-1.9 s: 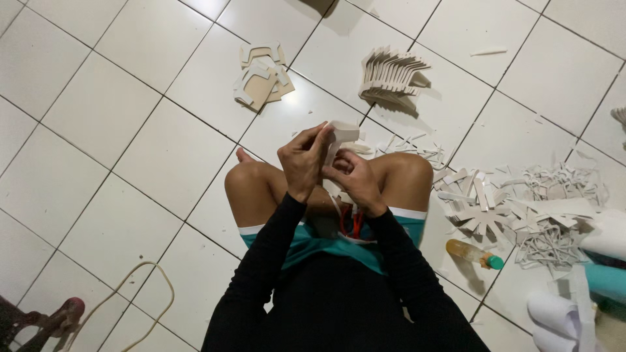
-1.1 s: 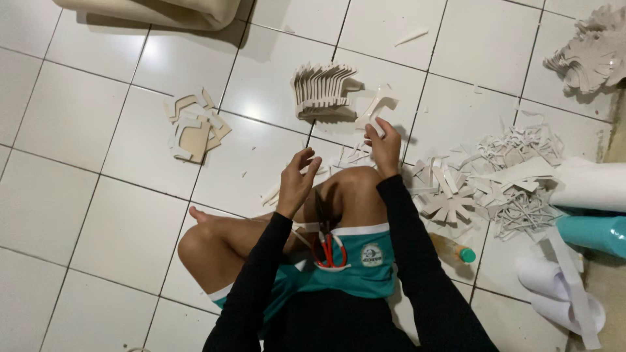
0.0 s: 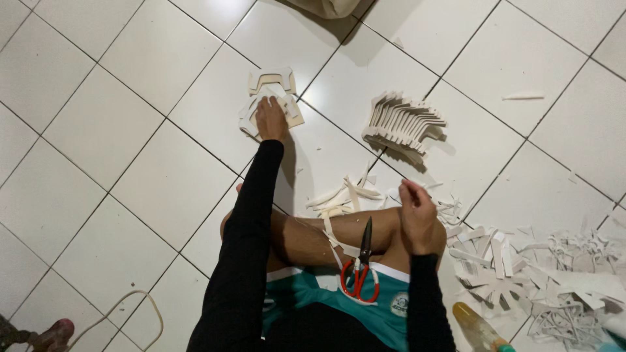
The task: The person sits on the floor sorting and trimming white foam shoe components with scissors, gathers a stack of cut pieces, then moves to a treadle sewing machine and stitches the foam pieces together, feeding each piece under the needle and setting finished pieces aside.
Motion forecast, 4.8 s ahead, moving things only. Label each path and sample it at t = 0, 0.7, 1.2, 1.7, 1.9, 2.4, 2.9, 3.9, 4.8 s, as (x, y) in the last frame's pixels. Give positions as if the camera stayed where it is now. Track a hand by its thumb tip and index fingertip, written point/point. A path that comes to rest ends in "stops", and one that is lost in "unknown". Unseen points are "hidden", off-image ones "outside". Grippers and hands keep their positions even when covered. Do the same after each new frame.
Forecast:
white foam shoe piece: (260, 113) (332, 202) (342, 235) (324, 181) (310, 218) (313, 246) (318, 255) (364, 208) (449, 159)
left hand: (278, 109)/(273, 92) (317, 173)/(315, 160) (316, 209)/(330, 207) (295, 198)/(301, 183) (320, 223)/(287, 195) (318, 217)/(313, 208) (329, 219)/(325, 221) (339, 228)/(341, 216) (385, 166)/(374, 147)
right hand: (403, 189)/(404, 183) (325, 179)/(332, 163) (336, 199)/(332, 202) (348, 196)/(346, 179) (342, 200)/(343, 189) (337, 217)/(333, 207) (341, 227)/(333, 220) (353, 212)/(354, 201) (435, 160)/(437, 161)

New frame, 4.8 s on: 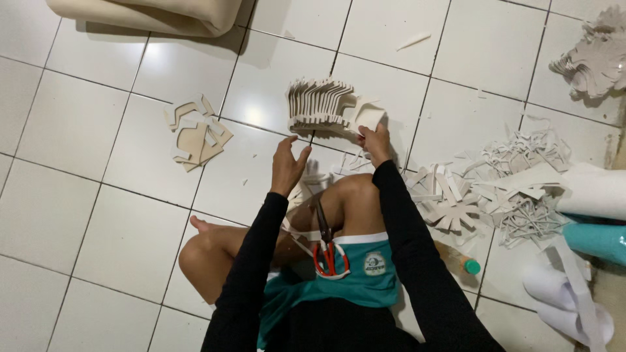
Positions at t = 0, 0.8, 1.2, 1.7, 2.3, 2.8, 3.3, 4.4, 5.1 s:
white foam shoe piece: (368, 116) (349, 107) stops
white foam shoe piece: (192, 143) (192, 143) (194, 140) (262, 194) (277, 216) (250, 171) (246, 222) (277, 211) (343, 154)
left hand: (312, 144)/(297, 131) (223, 136)/(213, 123) (180, 140)/(170, 132) (241, 181)/(238, 167) (242, 215)/(258, 201) (232, 208)/(236, 189) (242, 200)/(246, 198) (248, 190)/(255, 184) (305, 192)/(299, 175)
right hand: (357, 122)/(361, 123) (337, 137)/(343, 130) (295, 198)/(298, 186) (255, 175)/(256, 167) (257, 190)/(261, 194) (271, 182)/(265, 177) (266, 207)/(262, 194) (267, 221)/(269, 204) (337, 171)/(339, 174)

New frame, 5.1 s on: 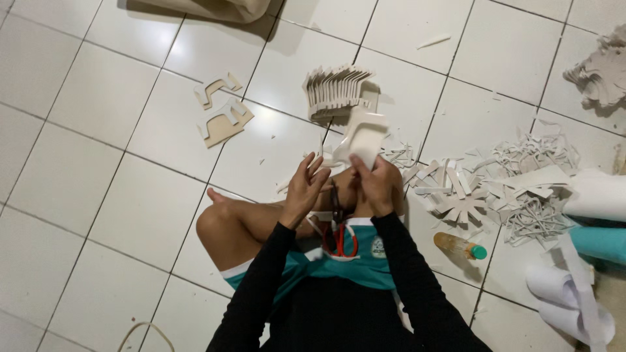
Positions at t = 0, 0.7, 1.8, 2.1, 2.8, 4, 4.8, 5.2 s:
white foam shoe piece: (362, 138) (375, 98) stops
white foam shoe piece: (220, 128) (220, 128) (273, 144) (292, 165) (291, 173) (287, 194) (299, 168) (324, 147)
left hand: (323, 171)/(317, 156) (281, 175)/(280, 169) (256, 130)/(252, 113) (270, 149)/(267, 138) (265, 158)/(278, 164) (289, 170)/(291, 173) (274, 151)/(275, 143) (297, 159)/(303, 155)
right hand: (354, 155)/(355, 159) (371, 103)/(371, 107) (283, 159)/(293, 137) (284, 151)/(284, 148) (295, 136)/(286, 144) (306, 178)/(298, 172) (297, 191)/(300, 162) (318, 170)/(326, 151)

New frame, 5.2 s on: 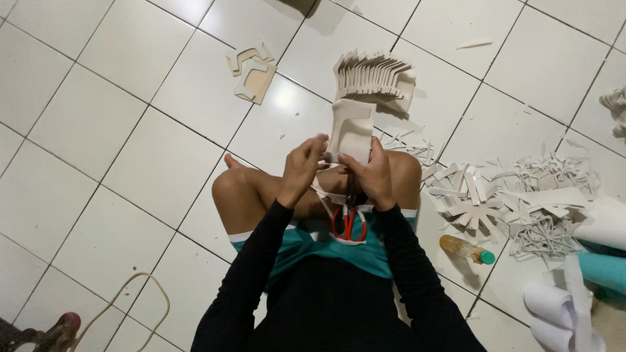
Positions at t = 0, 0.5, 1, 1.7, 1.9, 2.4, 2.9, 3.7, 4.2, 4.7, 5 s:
white foam shoe piece: (351, 132) (436, 112) (406, 96) (407, 89) stops
white foam shoe piece: (254, 81) (254, 81) (254, 81) (273, 103) (314, 126) (332, 151) (334, 164) (313, 145) (308, 148) (334, 150) (326, 152)
left hand: (321, 140)/(327, 137) (361, 155)/(357, 137) (312, 142)/(309, 139) (258, 102)/(251, 83) (303, 126)/(296, 110) (322, 146)/(317, 119) (311, 149)/(325, 146) (319, 161)/(272, 131) (319, 139)/(320, 145) (321, 149)/(319, 138) (308, 129)/(307, 126)
right hand: (341, 154)/(351, 137) (418, 124)/(425, 126) (402, 99)/(407, 101) (335, 145)/(344, 133) (312, 145)/(330, 117) (327, 136)/(327, 126) (334, 134)/(329, 140) (342, 135)/(339, 126) (339, 152)/(329, 144) (327, 151)/(329, 142) (316, 167)/(324, 143)

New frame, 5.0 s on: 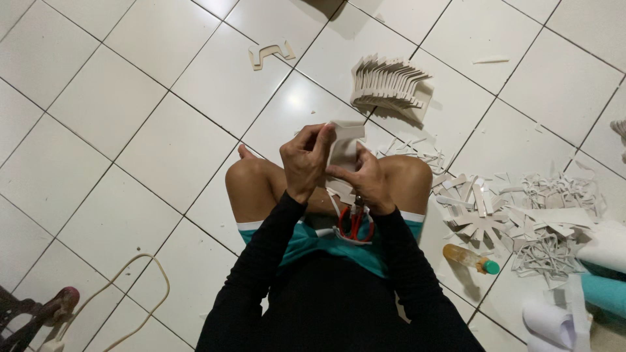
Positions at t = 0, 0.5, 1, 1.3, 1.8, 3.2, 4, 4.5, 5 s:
white foam shoe piece: (343, 150) (371, 137) (449, 115) (423, 105) (426, 99) stops
narrow U-shaped foam shoe piece: (271, 51) (271, 51) (271, 51) (271, 51) (270, 55) (353, 151) (326, 129) (346, 149) (341, 164)
left hand: (328, 126)/(326, 124) (357, 148)/(349, 153) (375, 123)/(363, 109) (370, 116)/(368, 86) (286, 58)/(282, 42) (336, 142)/(339, 135) (303, 139)/(307, 132) (351, 162)/(340, 139) (344, 139)/(342, 145)
right hand: (331, 165)/(340, 143) (371, 160)/(368, 150) (437, 121)/(441, 126) (411, 111)/(408, 109) (401, 140)/(410, 132) (352, 139)/(350, 135) (368, 134)/(347, 125) (356, 148)/(356, 136) (356, 158)/(350, 149)

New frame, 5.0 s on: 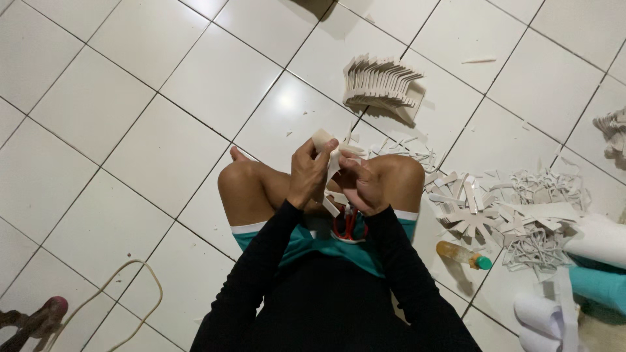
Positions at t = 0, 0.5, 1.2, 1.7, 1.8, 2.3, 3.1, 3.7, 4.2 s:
narrow U-shaped foam shoe piece: (333, 166) (345, 148) (367, 129) (432, 112) (432, 107) (420, 95) (416, 97) hidden hidden
red-handled scissors: (348, 221) (348, 221) (348, 221) (348, 221) (348, 221) (348, 221) (351, 211) (412, 225) (450, 235)
white foam offcut strip: (327, 197) (327, 197) (327, 197) (327, 197) (327, 197) (327, 197) (327, 195) (345, 201) (338, 210)
left hand: (334, 141)/(333, 147) (332, 140)/(332, 133) (344, 158)/(346, 160) (353, 132)/(343, 120) (354, 114)/(339, 101) (358, 91)/(340, 77) (321, 180)/(312, 160) (326, 172)/(320, 171) (311, 161)/(309, 159)
right hand: (347, 160)/(340, 150) (338, 156)/(344, 145) (357, 161)/(357, 154) (425, 120)/(430, 118) (419, 111)/(424, 108) (418, 98)/(410, 102) (341, 230)/(350, 210) (394, 238)/(424, 216) (423, 237)/(451, 222)

